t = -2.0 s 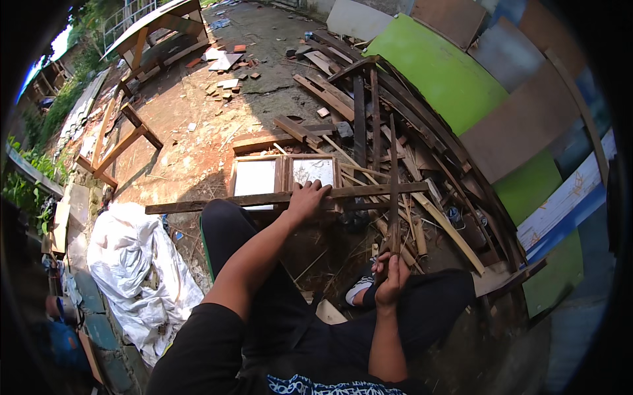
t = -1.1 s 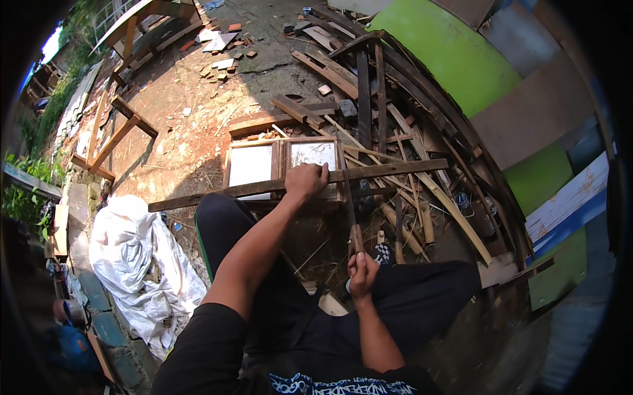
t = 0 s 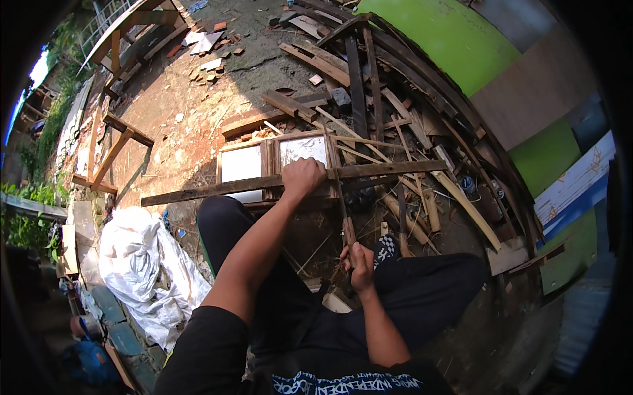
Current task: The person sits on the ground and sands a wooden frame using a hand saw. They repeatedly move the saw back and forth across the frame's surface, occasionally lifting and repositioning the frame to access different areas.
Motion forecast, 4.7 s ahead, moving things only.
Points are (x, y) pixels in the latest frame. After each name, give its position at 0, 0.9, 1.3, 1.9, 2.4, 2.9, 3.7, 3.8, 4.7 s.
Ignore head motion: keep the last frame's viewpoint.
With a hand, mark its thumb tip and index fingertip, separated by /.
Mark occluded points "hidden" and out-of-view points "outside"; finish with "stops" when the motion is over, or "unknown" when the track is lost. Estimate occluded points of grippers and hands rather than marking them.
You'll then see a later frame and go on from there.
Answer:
hand saw: (342, 197) (346, 203) (345, 205) (351, 196) (430, 195) (425, 201) (434, 206) stops
short dark wooden batten: (366, 184) (366, 184) (366, 184) (366, 184) (366, 184) (366, 184) (387, 216) (394, 221) (383, 172)
left hand: (318, 162)/(310, 171) (327, 163)/(309, 174) (327, 168)/(313, 171) (321, 170)/(314, 166) (331, 167)/(314, 167) (330, 170)/(312, 165) (335, 178)/(321, 169) (335, 175)/(327, 165) (332, 179)/(326, 177)
right hand: (357, 244)/(343, 257) (357, 244)/(345, 258) (358, 241)/(345, 256) (363, 241)/(349, 257) (420, 230)/(404, 238) (398, 229)/(407, 222) (376, 221)/(371, 207) (383, 231)/(376, 216) (365, 183)/(357, 163)

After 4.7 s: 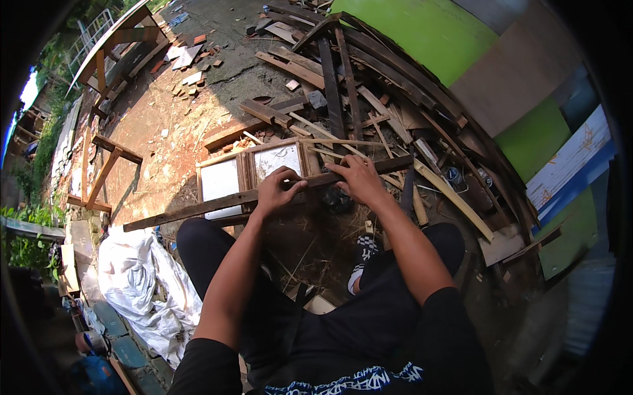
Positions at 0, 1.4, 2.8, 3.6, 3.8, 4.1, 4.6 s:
short dark wooden batten: (356, 172) (352, 173) (352, 173) (343, 175) (347, 181) (343, 182) (341, 183)
left hand: (306, 183)/(300, 181) (302, 180)/(297, 178) (305, 181)/(293, 176) (295, 192)/(277, 172) (303, 198)/(285, 177) stops
right hand: (340, 184)/(330, 165) (405, 155)/(403, 157) (405, 156)/(402, 156) (401, 169)/(396, 146) (405, 174)/(399, 150) (397, 182)/(399, 147) (400, 184)/(398, 151)

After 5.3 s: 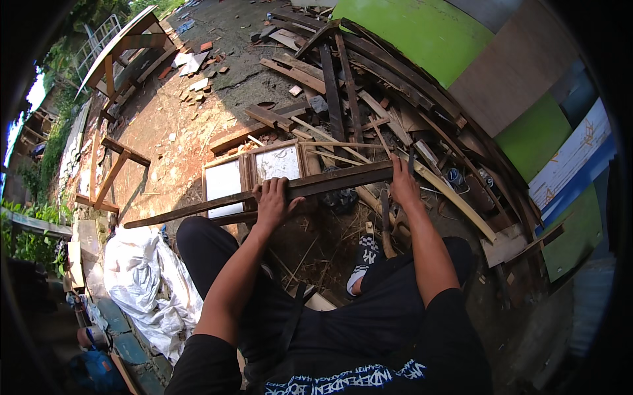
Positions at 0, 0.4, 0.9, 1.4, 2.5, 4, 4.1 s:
long wooden batten: (262, 192) (262, 191) (262, 192) (261, 174) outside hidden hidden
short dark wooden batten: (339, 183) (339, 183) (341, 186) (335, 177) (533, 61) hidden hidden
left hand: (303, 198)/(286, 179) (303, 200)/(286, 179) (299, 203)/(287, 178) (291, 190)/(283, 166) (415, 24)/outside unknown

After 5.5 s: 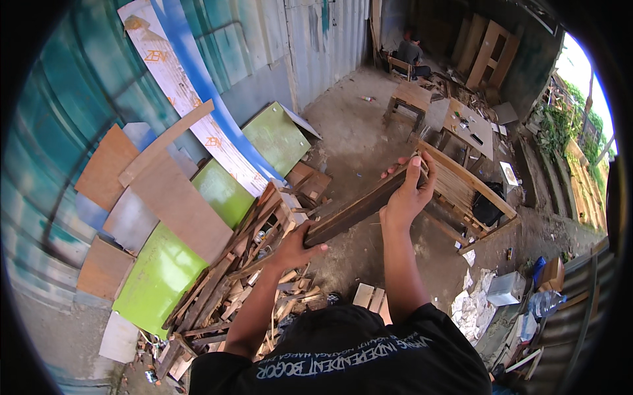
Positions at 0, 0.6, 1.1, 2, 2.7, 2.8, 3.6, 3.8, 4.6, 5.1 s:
long wooden batten: (295, 247) (295, 234) (295, 222) (288, 212) (289, 201) (288, 201) (282, 204) (281, 206) (289, 218) (298, 242)
short dark wooden batten: (358, 212) (373, 217) (380, 227) (371, 210) (374, 204) (373, 204) (370, 207) (368, 205) (375, 213) (384, 226)
left hand: (329, 248)/(317, 226) (325, 239)/(309, 222) (329, 237)/(316, 212) (319, 221)/(321, 203) (315, 212)/(317, 191) (316, 214)/(318, 192) (314, 219)/(313, 199) (312, 220)/(312, 199) (319, 218)/(322, 204) (327, 244)/(326, 231)
right hand: (415, 159)/(422, 153) (454, 184)/(450, 177) (463, 213)/(456, 205) (434, 212)/(442, 198) (428, 216)/(442, 198) (427, 217)/(442, 198) (423, 217)/(436, 201) (423, 210)/(435, 198) (452, 200)/(450, 193) (456, 203)/(454, 195)

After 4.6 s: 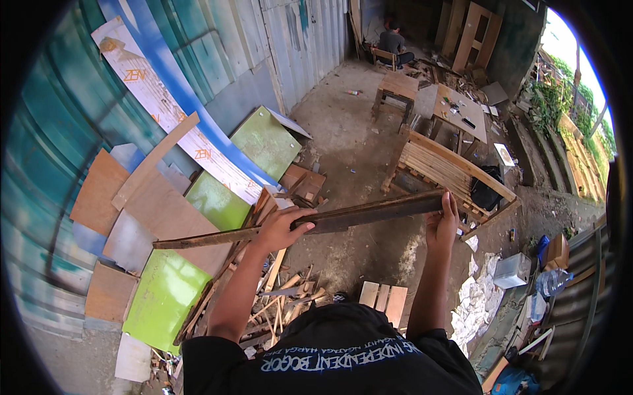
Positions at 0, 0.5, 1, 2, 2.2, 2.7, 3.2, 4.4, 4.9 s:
long wooden batten: (282, 229) (295, 252) (295, 256) (286, 262) (282, 269) (273, 276) (267, 280) (283, 276) (283, 277)
short dark wooden batten: (370, 215) (381, 228) (381, 237) (361, 233) (354, 232) (340, 235) (332, 233) (360, 235) (360, 229)
left hand: (313, 226)/(315, 211) (324, 250)/(322, 238) (331, 261)/(328, 239) (317, 262)/(307, 244) (314, 265)/(303, 251) (301, 273)/(289, 259) (292, 275)/(280, 260) (300, 261)/(299, 257) (307, 254)/(307, 260)
right hand: (449, 194)/(447, 187) (454, 197)/(451, 188) (452, 202)/(446, 198) (412, 210)/(413, 206) (370, 223)/(384, 217) (367, 214)/(367, 214) (357, 216)/(354, 211) (396, 203)/(391, 199) (397, 196)/(392, 190)

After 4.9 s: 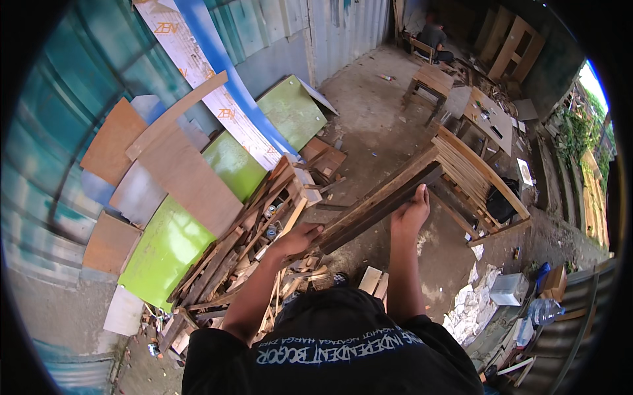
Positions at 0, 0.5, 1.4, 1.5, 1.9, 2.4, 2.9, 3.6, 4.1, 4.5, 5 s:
long wooden batten: (295, 247) (298, 252) (297, 265) (296, 263) (287, 244) (283, 242) (281, 288) outside outside (293, 368) (297, 353)
short dark wooden batten: (381, 211) (380, 208) (375, 230) (374, 226) (355, 188) (323, 176) (295, 207) (268, 352) (254, 347) (271, 329) (280, 322)
left hand: (323, 228)/(321, 234) (332, 234)/(325, 234) (332, 267)/(321, 245) (329, 264)/(317, 242) (320, 231)/(307, 224) (313, 227)/(287, 222) (306, 259)/(285, 271) (302, 382)/(293, 391) (285, 379)/(277, 384) (295, 357)/(290, 363) (302, 344)/(292, 349)
right hand: (424, 185)/(418, 179) (424, 182)/(421, 177) (427, 204)/(413, 196) (424, 202)/(410, 194) (399, 152)/(376, 150) (350, 128)/(328, 140) (306, 145)/(286, 165) (229, 314)/(238, 319) (220, 310)/(227, 318) (246, 302)/(252, 308) (254, 299)/(257, 304)

